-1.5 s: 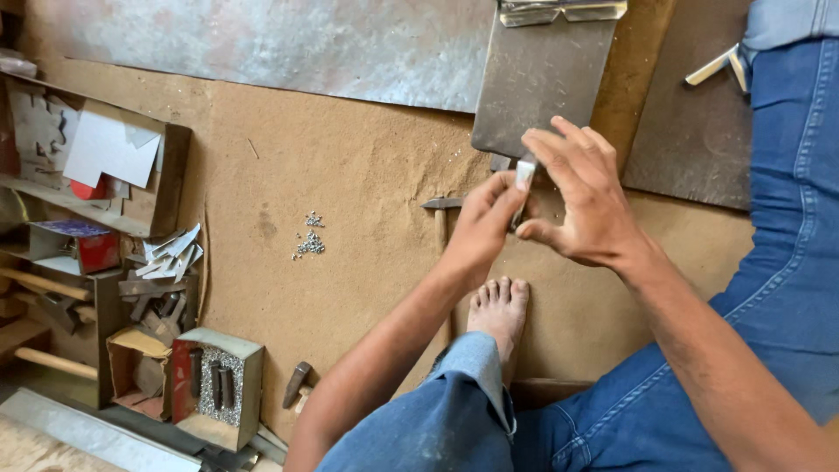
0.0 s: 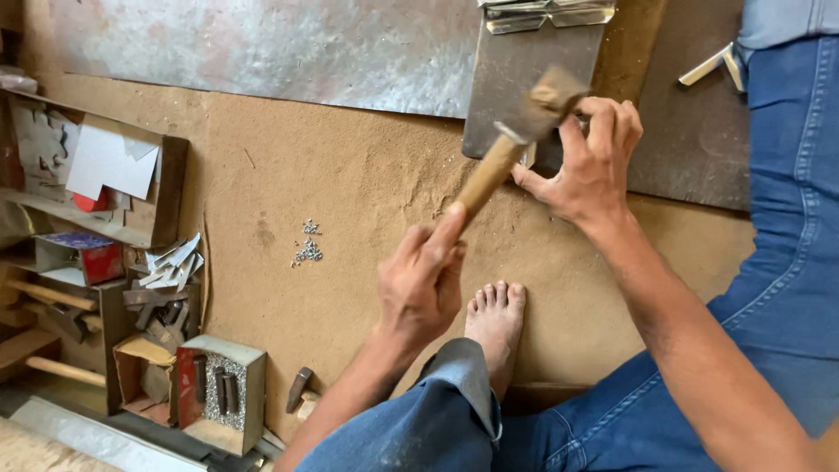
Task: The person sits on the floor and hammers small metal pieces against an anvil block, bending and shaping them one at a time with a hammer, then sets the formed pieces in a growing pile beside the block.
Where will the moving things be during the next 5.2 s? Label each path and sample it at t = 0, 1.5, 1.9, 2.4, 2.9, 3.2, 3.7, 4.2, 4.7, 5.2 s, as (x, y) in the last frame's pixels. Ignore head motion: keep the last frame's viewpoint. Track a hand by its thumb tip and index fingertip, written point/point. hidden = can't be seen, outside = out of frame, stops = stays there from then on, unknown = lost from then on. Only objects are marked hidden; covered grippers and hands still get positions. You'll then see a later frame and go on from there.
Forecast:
wooden-handled hammer: (488, 177) (483, 152) (501, 167) (477, 178) (498, 176) (473, 165) (508, 183) (446, 251) (437, 256) (437, 256)
folded metal strip: (549, 18) (564, 136) (566, 136) (544, 137) (563, 147) (565, 143) (566, 149) (564, 193) (551, 256) (533, 162)
left hand: (461, 243)/(453, 209) (464, 219)/(461, 179) (476, 220)/(474, 188) (463, 234)/(457, 195) (474, 230)/(476, 194) (458, 223)/(450, 186) (479, 234)/(489, 203) (457, 283)/(450, 243) (544, 270)/(524, 251) (508, 181)/(521, 169)
right hand: (510, 171)/(553, 115) (570, 132)/(587, 140) (570, 140)/(581, 150) (572, 128)/(566, 120) (578, 165)/(574, 150) (577, 164)/(582, 149) (578, 163)/(586, 144) (594, 191)/(571, 193) (569, 197)/(550, 249) (511, 197)/(522, 125)

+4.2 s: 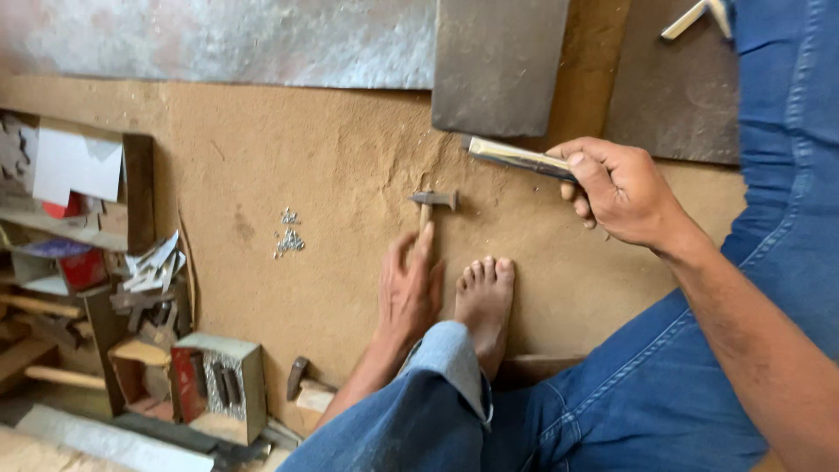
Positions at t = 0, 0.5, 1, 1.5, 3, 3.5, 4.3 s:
wooden-handled hammer: (426, 232) (416, 238) (416, 238) (412, 255) (432, 172) (470, 148) (440, 161)
folded metal strip: (540, 163) (530, 230) (511, 131) (515, 123) hidden hidden hidden
folded metal strip: hidden hidden hidden hidden hidden (544, 107) (526, 118)
left hand: (442, 264)/(429, 224) (525, 245)/(503, 227) (484, 154)/(498, 140) (410, 307)/(395, 268) (428, 251)/(418, 212) (440, 229)/(436, 189) (428, 234)/(420, 204)
right hand: (572, 158)/(550, 161) (546, 167)/(531, 223) (487, 170)/(495, 92) (508, 156)/(498, 99) unknown

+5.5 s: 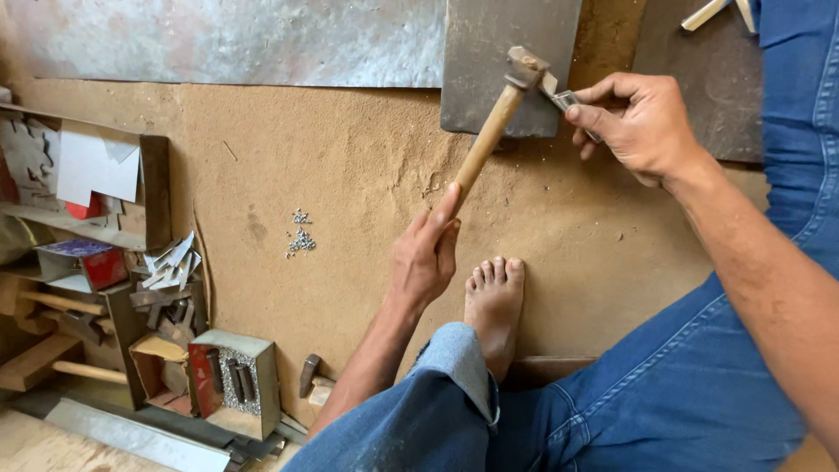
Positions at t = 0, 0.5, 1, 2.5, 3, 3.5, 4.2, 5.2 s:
wooden-handled hammer: (482, 147) (498, 158) (419, 222) (414, 258) (420, 151) (424, 168) (462, 165) (438, 177)
folded metal strip: (564, 101) (560, 104) (528, 172) (514, 104) (556, 78) hidden hidden hidden
folded metal strip: hidden hidden hidden hidden hidden outside (545, 114) (529, 119)
left hand: (455, 228)/(450, 192) (456, 238)/(455, 209) (451, 267)/(437, 226) (427, 307)/(421, 296) (427, 230)/(413, 187) (429, 248)/(417, 208) (441, 245)/(436, 210) (432, 249)/(421, 218)
right hand: (571, 111)/(570, 104) (566, 121)/(572, 108) (564, 160)/(547, 177) (493, 141)/(521, 67) (533, 102)/(578, 40) outside (557, 118)/(563, 113) (578, 110)/(546, 99)

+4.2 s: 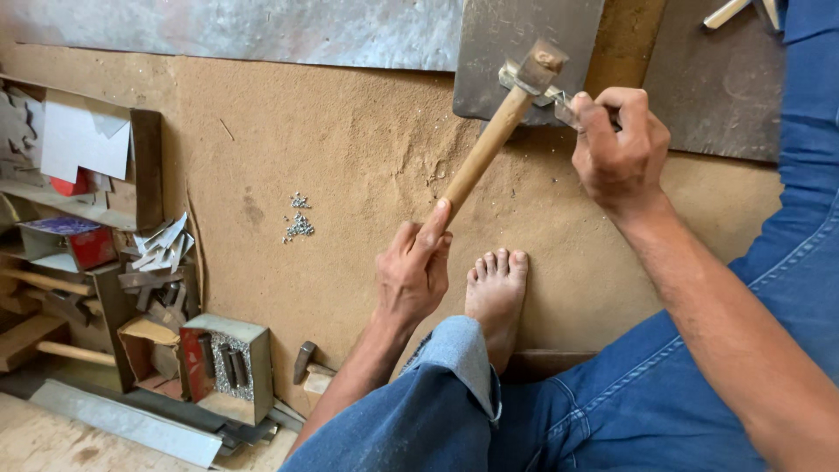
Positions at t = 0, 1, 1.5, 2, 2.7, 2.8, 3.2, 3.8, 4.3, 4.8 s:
wooden-handled hammer: (485, 148) (457, 161) (497, 143) (500, 142) (446, 233) (439, 230) (409, 228) stops
folded metal strip: (560, 101) (544, 106) (570, 99) (575, 94) (566, 122) (545, 157) (534, 225) (555, 232) (560, 251) (535, 122)
left hand: (447, 234)/(444, 197) (437, 237)/(429, 206) (454, 231)/(451, 196) (457, 225)/(454, 194) (432, 290)/(428, 253) (440, 278)/(431, 240) (517, 236)/(493, 224) (558, 254)/(529, 232) (567, 278)/(541, 253) (529, 126)/(538, 114)
right hand: (572, 106)/(579, 101) (595, 99)/(565, 84) (580, 121)/(580, 101) (582, 108)/(583, 99) (600, 125)/(576, 139) (580, 149)/(559, 173) (540, 201)/(580, 221) (569, 175)/(574, 213) (576, 187)/(575, 236) (513, 161)/(519, 84)

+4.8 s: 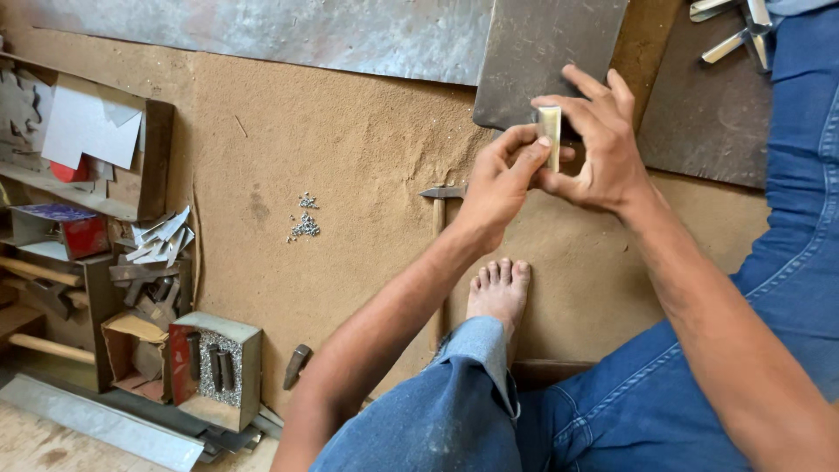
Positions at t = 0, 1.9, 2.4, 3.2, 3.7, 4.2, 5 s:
wooden-handled hammer: (439, 229) (472, 153) (473, 151) (472, 168) (502, 146) (515, 153) (528, 171)
folded metal strip: hidden hidden hidden (588, 106) (575, 112) (581, 107) (572, 116)
left hand: (542, 141)/(550, 131) (456, 226)/(450, 182) (459, 226)/(451, 182) (454, 245)/(450, 203) (467, 218)/(467, 177) (478, 216)/(479, 182) (478, 240)/(484, 203)

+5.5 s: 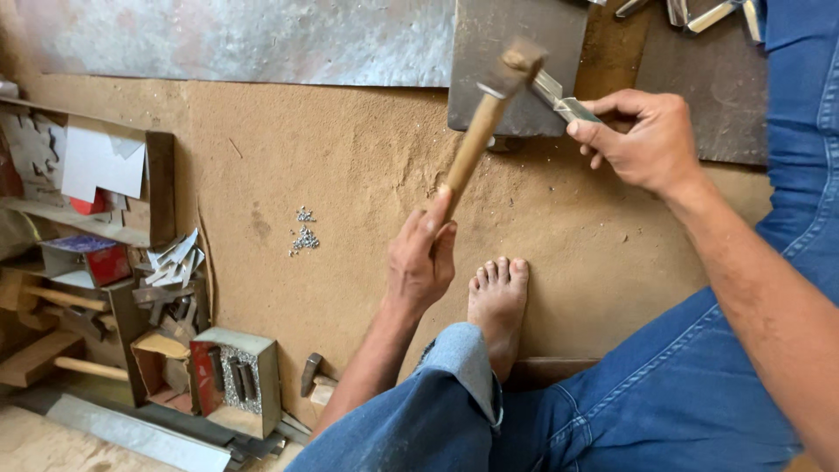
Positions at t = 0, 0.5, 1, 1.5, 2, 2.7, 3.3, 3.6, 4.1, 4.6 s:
wooden-handled hammer: (469, 149) (501, 166) (438, 232) (429, 210) (429, 210) (429, 210) (417, 235) (485, 189) (470, 137) (461, 155)
folded metal strip: (564, 105) (568, 100) (549, 138) (536, 239) (505, 182) (548, 141) (556, 115) (543, 122) (531, 104) hidden
folded metal strip: hidden hidden outside outside outside outside outside outside outside (551, 39)
left hand: (451, 223)/(443, 187) (469, 230)/(468, 201) (445, 278)/(443, 240) (527, 248)/(502, 232) (506, 206)/(508, 192) (478, 207)/(469, 193) (425, 283)/(399, 252) (444, 260)/(444, 223) (454, 214)/(459, 174) (459, 227)/(455, 181)
right hand: (573, 126)/(580, 111) (571, 122)/(576, 114) (588, 142)/(564, 161) (536, 203)/(560, 237) (492, 247)/(510, 146) (526, 172)/(535, 105) (533, 147)/(532, 80) (531, 164)/(527, 104) (512, 138)/(545, 75) unknown

